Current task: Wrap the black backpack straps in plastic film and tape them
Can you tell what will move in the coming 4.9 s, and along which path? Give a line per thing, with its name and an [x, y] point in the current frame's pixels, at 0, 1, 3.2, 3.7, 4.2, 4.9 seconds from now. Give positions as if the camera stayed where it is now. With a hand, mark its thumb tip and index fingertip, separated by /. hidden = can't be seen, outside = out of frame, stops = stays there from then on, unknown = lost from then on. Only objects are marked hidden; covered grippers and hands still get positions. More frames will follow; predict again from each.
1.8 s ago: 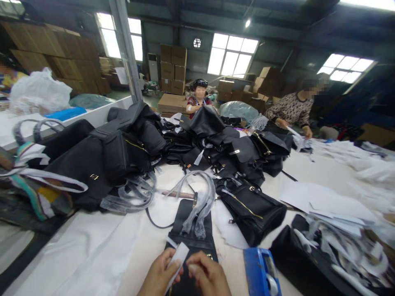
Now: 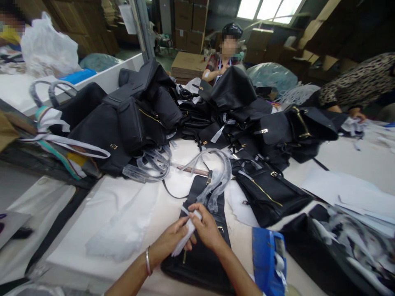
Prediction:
piece of clear tape: hidden hidden outside outside outside [189, 241]
left hand: [189, 225]/[196, 223] [189, 239]/[195, 234] unknown
right hand: [192, 214]/[190, 210] [187, 242]/[185, 233] outside outside outside [194, 242]/[188, 246]

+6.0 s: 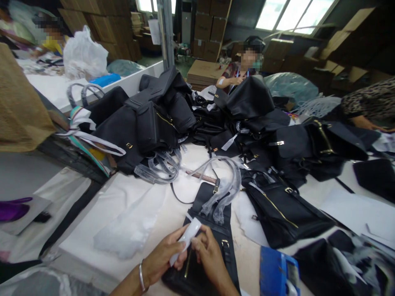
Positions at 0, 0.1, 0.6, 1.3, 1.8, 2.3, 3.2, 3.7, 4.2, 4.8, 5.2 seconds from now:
black backpack with buckled straps: [206, 244] [206, 244] [206, 244] [206, 244] [210, 246] [213, 249] hidden hidden [207, 238] [203, 238] [204, 239]
left hand: [187, 241]/[192, 227] [189, 243]/[189, 224] [193, 246]/[191, 225] [191, 241]/[184, 223] [246, 269]/[242, 268] [241, 268]/[238, 269] unknown
right hand: [193, 239]/[193, 230] [189, 238]/[190, 227] [184, 241]/[193, 217] [225, 270]/[231, 266] [250, 280]/[240, 266] [264, 244]/[256, 238] [255, 234]/[248, 222] [246, 220]/[245, 218] [242, 216]/[243, 216] [257, 217]/[252, 218] [266, 221]/[262, 220]

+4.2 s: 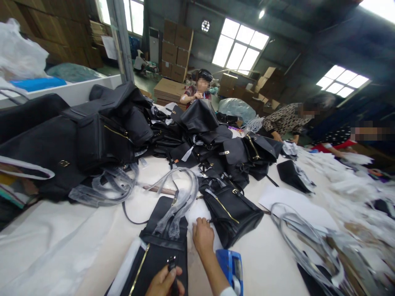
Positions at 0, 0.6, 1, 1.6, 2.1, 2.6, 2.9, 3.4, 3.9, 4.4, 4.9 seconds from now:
white protective film wrap: hidden [204, 230] [205, 233] [180, 252] [183, 247] [185, 270] [191, 278] [188, 276] [188, 283] stops
black backpack with buckled straps: [159, 257] [151, 261] [153, 263] [155, 284] [156, 280] [158, 288] [158, 291] [160, 288] [161, 287] [163, 284] [165, 279]
left hand: [177, 267]/[180, 273] [175, 271]/[178, 278] [174, 270]/[176, 272] [180, 283]/[180, 281] [181, 270]/[183, 270] [187, 266]/[188, 264] [189, 261]/[182, 249] [191, 266]/[196, 259] [191, 270]/[194, 253] [193, 275]/[196, 265] [195, 275]/[198, 265]
right hand: [196, 223]/[197, 223] [207, 221]/[205, 223] [213, 223]/[212, 223] [194, 268]/[188, 266] [192, 250]/[190, 237] [192, 281]/[186, 260] [202, 291]/[190, 268] [198, 271]/[204, 250] [197, 270]/[197, 262] [199, 272]/[201, 272] [200, 264]/[202, 263]

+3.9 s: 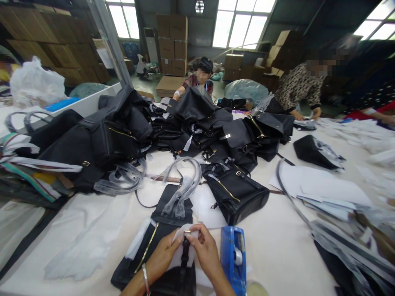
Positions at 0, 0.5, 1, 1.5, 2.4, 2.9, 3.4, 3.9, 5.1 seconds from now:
white protective film wrap: [183, 247] [180, 246] [183, 247] [186, 249] [189, 252] [190, 252] [189, 251] [189, 251] [193, 239]
black backpack with buckled straps: [160, 249] [162, 247] [164, 243] [167, 240] [167, 248] [168, 247] [166, 249] [162, 250] [160, 249]
left hand: [184, 236]/[189, 225] [185, 240]/[191, 234] [187, 240]/[193, 234] [188, 240]/[194, 232] [199, 248]/[202, 241] [199, 244]/[202, 239] [194, 239]/[198, 235] [196, 244]/[199, 235] [199, 249]/[200, 240]
right hand: [192, 238]/[192, 232] [193, 239]/[194, 239] [195, 234]/[197, 233] [197, 231]/[197, 230] [198, 233]/[200, 231] [198, 232]/[200, 231] [206, 239]/[200, 233] [199, 244]/[194, 235] [196, 236]/[201, 242]

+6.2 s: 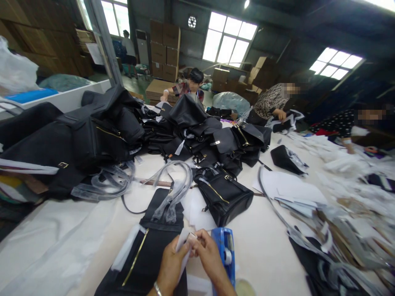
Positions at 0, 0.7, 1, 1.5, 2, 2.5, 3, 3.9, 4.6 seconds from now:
white protective film wrap: [184, 247] [195, 241] [199, 242] [193, 261] [192, 264] [191, 271] [190, 273] [191, 267] [187, 262]
black backpack with buckled straps: [152, 252] [159, 248] [161, 247] [168, 246] [167, 254] [164, 266] [162, 269] [165, 259] [155, 257]
piece of clear tape: hidden hidden hidden hidden [238, 287] outside outside outside outside
left hand: [191, 242]/[193, 236] [197, 251]/[199, 247] [195, 254]/[200, 248] [201, 247]/[198, 244] [201, 250]/[198, 248] [200, 257]/[196, 252] [199, 257]/[196, 254] [200, 252]/[197, 250] [194, 246]/[194, 247]
right hand: [192, 239]/[193, 242] [202, 236]/[203, 246] [206, 237]/[202, 247] [206, 248]/[205, 255] [239, 286]/outside outside outside outside outside

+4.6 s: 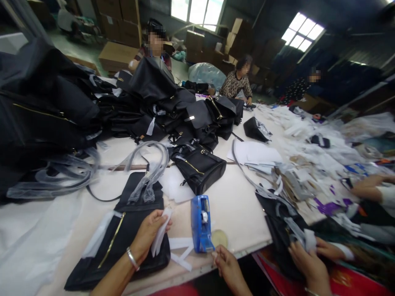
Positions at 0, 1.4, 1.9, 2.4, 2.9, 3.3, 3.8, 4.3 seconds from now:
white protective film wrap: [162, 231] [161, 232] [160, 231] [159, 225] [163, 223] [162, 230] [160, 227] [162, 225]
black backpack with buckled straps: [127, 235] [129, 236] [123, 233] [125, 225] [127, 223] [126, 230] [127, 234] [127, 238]
piece of clear tape: [214, 252] [193, 253] [169, 215] [169, 210] hidden hidden hidden hidden
left hand: [168, 216]/[169, 217] [170, 215]/[169, 218] [168, 214]/[169, 217] [165, 208]/[166, 211] [169, 208]/[171, 203] [167, 216]/[173, 216] [160, 222]/[166, 224] [165, 225]/[169, 224]
right hand: [214, 254]/[218, 262] [194, 257]/[193, 262] [175, 217]/[169, 219] [170, 209]/[172, 207] [173, 208]/[173, 204] [170, 207]/[168, 204] [167, 228]/[165, 220] [163, 228]/[163, 225]

